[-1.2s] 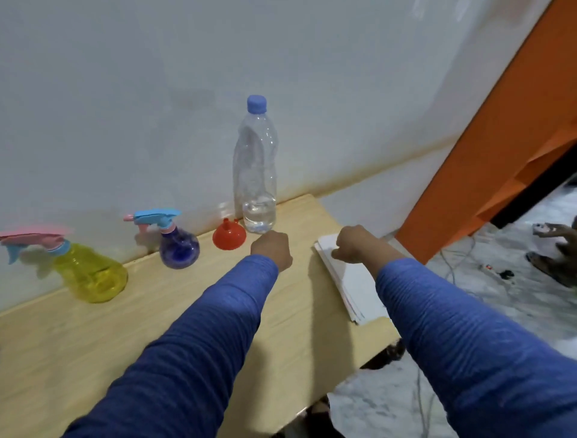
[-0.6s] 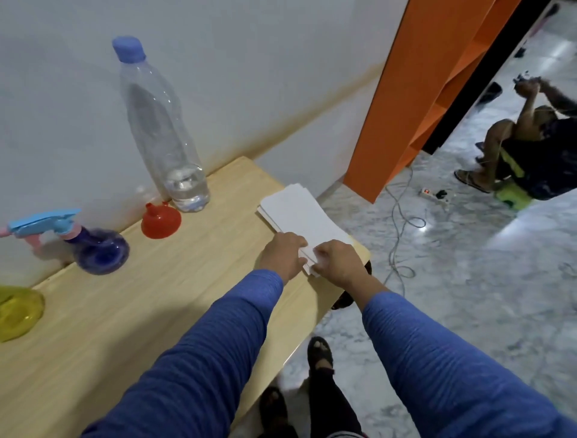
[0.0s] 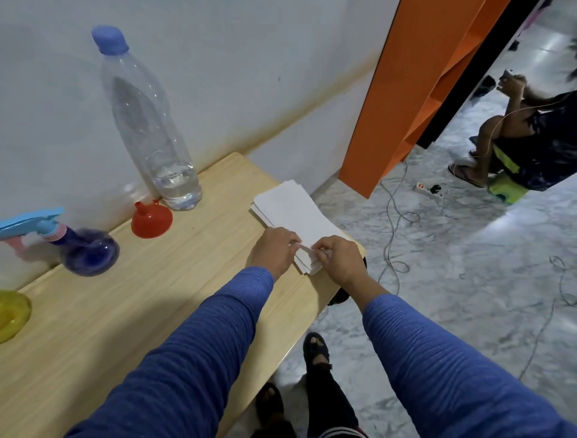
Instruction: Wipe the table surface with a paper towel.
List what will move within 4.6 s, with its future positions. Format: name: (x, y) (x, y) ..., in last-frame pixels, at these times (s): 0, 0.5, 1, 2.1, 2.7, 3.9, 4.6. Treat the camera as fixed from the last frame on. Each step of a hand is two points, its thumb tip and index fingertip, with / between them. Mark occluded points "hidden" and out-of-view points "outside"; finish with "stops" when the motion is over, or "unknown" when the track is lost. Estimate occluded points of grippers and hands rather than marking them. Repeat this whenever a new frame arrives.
white paper towel sheet: (299, 219) (300, 217) (185, 218) (188, 254) (84, 314) (41, 396) (203, 263)
left hand: (296, 240)/(298, 237) (271, 206)/(273, 209) (172, 230)/(171, 224) (179, 263)/(158, 248) (69, 330)/(46, 314) (33, 414)/(5, 399) (205, 272)/(181, 259)
right hand: (322, 250)/(315, 250) (322, 201)/(318, 200) (221, 207)/(219, 203) (199, 263)/(196, 235) (97, 318)/(89, 293) (70, 392)/(56, 363) (222, 266)/(213, 245)

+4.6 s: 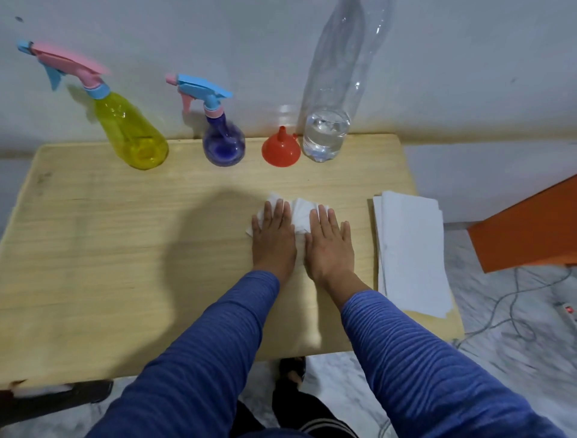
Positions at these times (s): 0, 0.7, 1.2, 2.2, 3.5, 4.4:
white paper towel sheet: (298, 217) (217, 248) (62, 302) (292, 312) (404, 382) (545, 333)
left hand: (292, 226)/(283, 199) (206, 259)/(200, 230) (47, 318)/(37, 288) (283, 326)/(275, 293) (384, 383)/(382, 369) (538, 326)/(528, 323)
right hand: (310, 231)/(316, 208) (225, 265)/(235, 237) (73, 319)/(81, 284) (308, 334)/(312, 300) (432, 392)/(427, 382) (559, 341)/(554, 340)

